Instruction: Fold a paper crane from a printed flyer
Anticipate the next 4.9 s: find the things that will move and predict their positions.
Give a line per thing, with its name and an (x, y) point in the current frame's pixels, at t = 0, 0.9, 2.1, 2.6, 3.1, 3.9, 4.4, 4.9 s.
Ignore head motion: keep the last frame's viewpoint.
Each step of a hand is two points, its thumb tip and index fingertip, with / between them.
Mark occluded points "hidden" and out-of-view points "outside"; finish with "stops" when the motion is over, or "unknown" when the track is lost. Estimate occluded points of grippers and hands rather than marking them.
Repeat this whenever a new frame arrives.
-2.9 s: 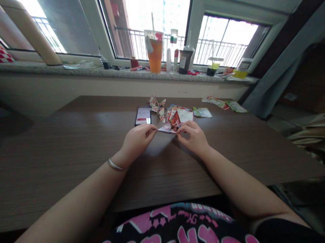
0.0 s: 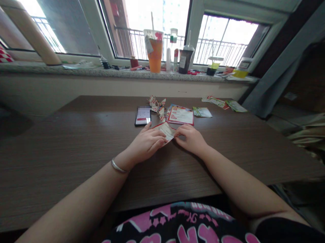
folded printed flyer: (166, 132) (167, 139) (166, 139) (166, 139) (166, 139) (167, 138) (168, 137) (167, 143)
left hand: (164, 140)/(169, 144) (166, 150)/(171, 151) (168, 158)/(177, 152) (167, 160)/(179, 150) (165, 159)/(178, 149) (166, 153)/(169, 142) (166, 152)/(170, 132) (166, 154)/(170, 127)
right hand: (177, 139)/(175, 139) (176, 140)/(176, 138) (174, 139)/(175, 137) (175, 136)/(176, 136) (175, 134)/(175, 133) (176, 134)/(178, 129) (176, 132)/(180, 127) (172, 141)/(172, 137)

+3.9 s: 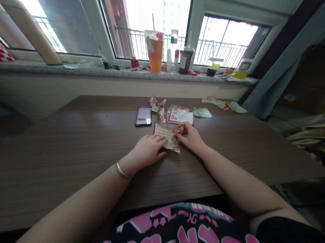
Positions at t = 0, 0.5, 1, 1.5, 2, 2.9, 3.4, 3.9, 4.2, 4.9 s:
left hand: (166, 153)/(169, 142) (166, 152)/(170, 133) (166, 154)/(170, 128) (167, 150)/(171, 128) (167, 145)/(168, 126) (168, 141)/(165, 139) (166, 137)/(165, 138) (167, 139)/(170, 136) (166, 139)/(170, 137) (165, 134)/(165, 134)
right hand: (176, 134)/(178, 129) (176, 133)/(180, 127) (172, 141)/(173, 138) (173, 139)/(173, 137) (177, 136)/(172, 133) (171, 139)/(173, 140) (171, 139)/(172, 139) (173, 138)/(173, 139) stops

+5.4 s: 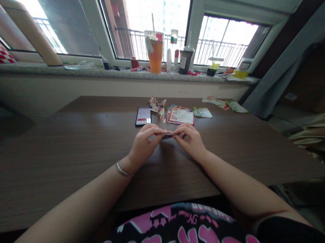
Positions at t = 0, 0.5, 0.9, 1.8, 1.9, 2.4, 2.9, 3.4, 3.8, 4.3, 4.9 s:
left hand: (164, 134)/(166, 134) (167, 136)/(168, 134) (163, 133)/(164, 134) (164, 137)/(166, 136) (166, 139)/(168, 138) (167, 140)/(168, 139) (167, 141)/(166, 142) (167, 142)/(167, 143) (165, 140)/(165, 142) (165, 139)/(164, 141) (167, 140)/(166, 140)
right hand: (174, 136)/(173, 136) (175, 135)/(174, 136) (176, 135)/(175, 135) (175, 137)/(174, 137) (174, 138)/(173, 138) (173, 139)/(171, 140) (172, 142)/(170, 142) (174, 139)/(172, 140) (175, 137)/(174, 138) (176, 137)/(174, 138) (174, 138)/(171, 139)

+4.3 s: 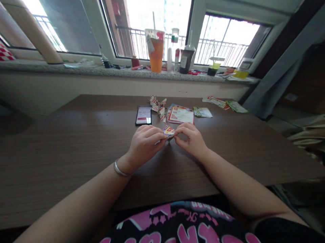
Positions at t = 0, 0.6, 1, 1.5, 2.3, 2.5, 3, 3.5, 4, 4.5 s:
folded printed flyer: (169, 132) (169, 133) (172, 129) (171, 129) (173, 125) (172, 126) (172, 127) (171, 136) (165, 138) (160, 138)
left hand: (166, 138)/(165, 140) (167, 139)/(166, 139) (161, 133)/(161, 130) (164, 138)/(165, 136) (162, 133)/(159, 117) (163, 134)/(156, 115) (160, 130)/(156, 116) (162, 135)/(165, 130) (155, 135)/(160, 131) (158, 132)/(157, 131)
right hand: (176, 136)/(175, 137) (174, 137)/(172, 138) (182, 131)/(179, 133) (176, 137)/(173, 137) (186, 123)/(188, 123) (183, 125)/(186, 124) (182, 125)/(184, 123) (178, 132)/(178, 126) (177, 135)/(174, 129) (173, 137)/(171, 136)

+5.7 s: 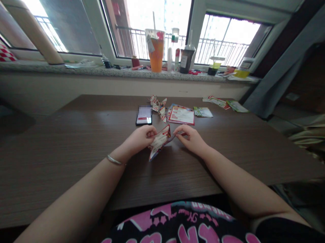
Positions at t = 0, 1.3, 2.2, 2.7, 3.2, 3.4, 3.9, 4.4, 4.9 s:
folded printed flyer: (160, 140) (167, 130) (166, 131) (167, 127) (171, 129) (171, 129) (171, 128) (169, 128) (170, 124)
right hand: (177, 136)/(174, 134) (180, 127)/(182, 126) (181, 127)/(182, 122) (180, 127)/(184, 130) (182, 125)/(186, 129) (183, 125)/(186, 129) (182, 125)/(185, 129) (181, 127)/(183, 131) (183, 123)/(182, 126)

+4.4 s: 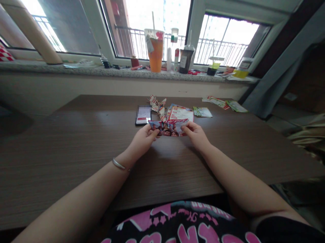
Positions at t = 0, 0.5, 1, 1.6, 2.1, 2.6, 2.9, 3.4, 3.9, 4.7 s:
folded printed flyer: (169, 128) (170, 125) (170, 133) (170, 134) (171, 134) (171, 133) (172, 136) (168, 137) (168, 134) (168, 139)
left hand: (161, 131)/(159, 131) (165, 135)/(162, 123) (168, 141)/(169, 131) (168, 142)/(173, 129) (161, 133)/(167, 130) (161, 132)/(166, 132) (163, 131)/(165, 135) (164, 135)/(157, 130) (164, 130)/(162, 128) (168, 137)/(170, 135)
right hand: (181, 127)/(183, 131) (182, 123)/(181, 126) (177, 128)/(174, 128) (175, 129)/(173, 126) (173, 130)/(172, 124) (177, 127)/(174, 122) (178, 127)/(174, 126) (175, 132)/(172, 130) (177, 128)/(175, 129) (175, 131)/(177, 133)

